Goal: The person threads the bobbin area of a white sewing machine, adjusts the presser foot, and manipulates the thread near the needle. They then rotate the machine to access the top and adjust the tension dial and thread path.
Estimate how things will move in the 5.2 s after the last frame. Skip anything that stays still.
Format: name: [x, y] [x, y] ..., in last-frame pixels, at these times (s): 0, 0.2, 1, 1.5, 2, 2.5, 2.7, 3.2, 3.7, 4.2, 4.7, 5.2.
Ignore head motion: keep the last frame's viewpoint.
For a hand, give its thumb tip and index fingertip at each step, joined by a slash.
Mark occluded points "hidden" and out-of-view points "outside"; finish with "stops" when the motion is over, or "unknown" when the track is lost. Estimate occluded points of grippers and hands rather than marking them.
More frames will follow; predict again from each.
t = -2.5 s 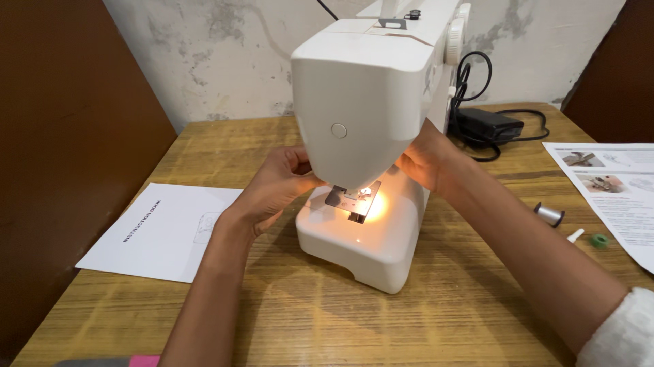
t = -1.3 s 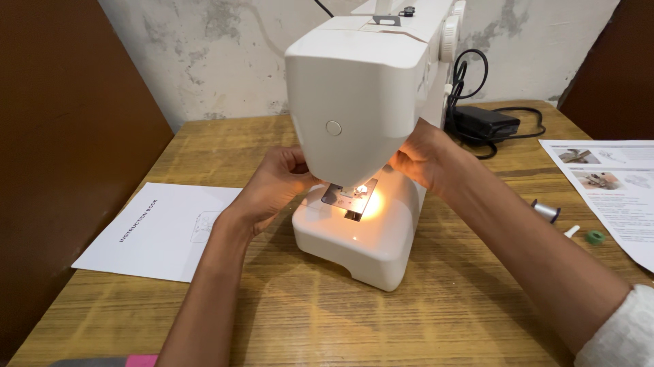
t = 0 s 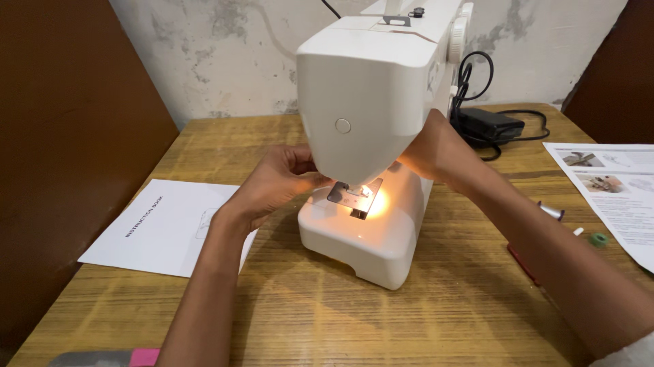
right hand: [374, 138]/[380, 148] [371, 157]/[379, 151] [397, 159]/[393, 164] [390, 159]/[378, 156] [379, 158]/[373, 168] [381, 160]/[368, 160] [380, 154]/[369, 157] [365, 148]/[366, 158] [354, 144]/[367, 154] [355, 139]/[361, 152] [356, 134]/[359, 146] [356, 139]/[363, 146]

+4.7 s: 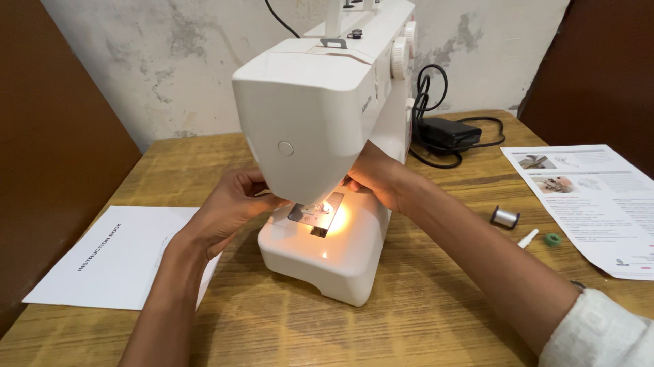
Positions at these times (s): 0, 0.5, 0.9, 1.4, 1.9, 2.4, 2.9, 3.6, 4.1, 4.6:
right hand: [313, 151]/[318, 162] [313, 157]/[322, 162] [316, 159]/[327, 163] [313, 159]/[323, 164] [311, 160]/[321, 163] [313, 163]/[318, 167] [317, 169]/[327, 167] [326, 176]/[316, 145] [329, 168]/[321, 139] [324, 158]/[325, 157]

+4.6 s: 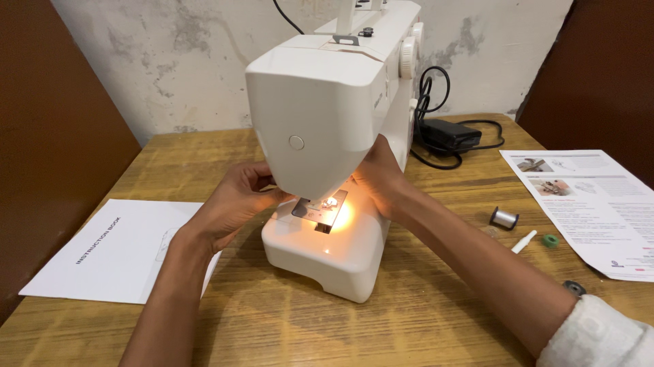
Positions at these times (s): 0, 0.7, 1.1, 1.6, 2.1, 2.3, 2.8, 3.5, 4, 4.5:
right hand: [328, 156]/[328, 155] [343, 147]/[354, 154] [346, 144]/[347, 154] [347, 200]/[349, 182] [359, 209]/[357, 187] [363, 210]/[360, 188] [355, 197]/[346, 183] [339, 203]/[338, 191] [338, 196]/[337, 182] [334, 195]/[334, 181]

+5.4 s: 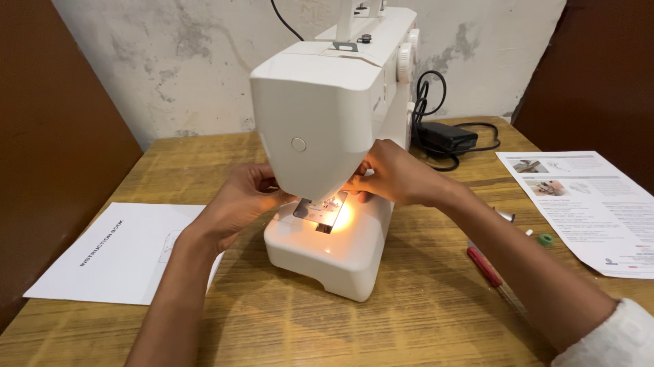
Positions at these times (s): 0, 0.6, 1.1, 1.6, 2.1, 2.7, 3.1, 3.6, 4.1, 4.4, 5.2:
small metal presser foot: [330, 202] [339, 201] [353, 198] [430, 185] [472, 196] [483, 197] [483, 189] [378, 181] [365, 178] [358, 177] [351, 180]
left hand: [299, 194]/[303, 184] [303, 194]/[304, 188] [300, 194]/[304, 181] [297, 181]/[305, 182] [293, 190]/[295, 181] [296, 192]/[294, 182] [295, 191]/[293, 182] [296, 193]/[298, 183] stops
right hand: [346, 182]/[344, 172] [353, 186]/[351, 183] [365, 186]/[363, 186] [440, 175]/[433, 174] [480, 187]/[480, 190] [492, 192]/[494, 189] [497, 186]/[497, 184] [394, 177]/[391, 172] [355, 181]/[358, 171] [362, 167]/[370, 161] [348, 192]/[356, 179]

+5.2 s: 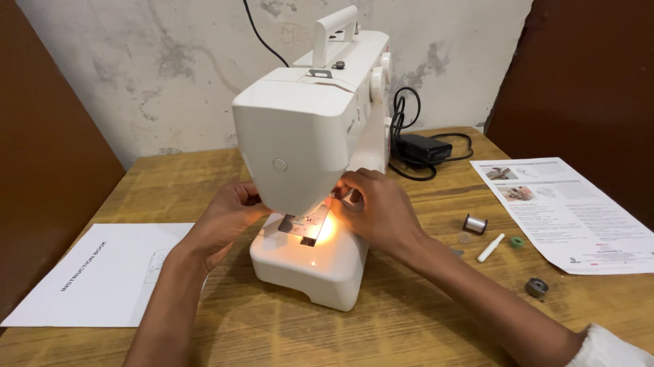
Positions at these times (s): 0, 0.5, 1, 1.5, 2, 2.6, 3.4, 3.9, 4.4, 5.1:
right hand: [330, 204]/[338, 191] [333, 204]/[339, 192] [405, 153]/[390, 144] [388, 169]/[378, 159] [364, 177]/[359, 170] [352, 168]/[349, 156] [353, 165]/[349, 154] [349, 171]/[357, 165] [355, 168]/[359, 163] [355, 166]/[358, 161]

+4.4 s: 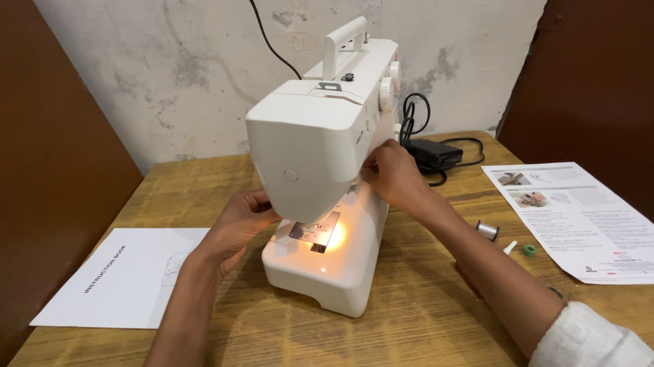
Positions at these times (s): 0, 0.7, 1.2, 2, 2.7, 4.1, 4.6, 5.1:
small metal presser foot: hidden hidden [365, 173] [369, 169] [339, 215] [316, 225] stops
right hand: [365, 174]/[370, 169] [365, 172]/[369, 167] [368, 175]/[376, 170] [379, 167]/[379, 161] [354, 212]/[348, 210] [331, 237]/[334, 211] [325, 238]/[330, 214] [327, 240]/[335, 218]

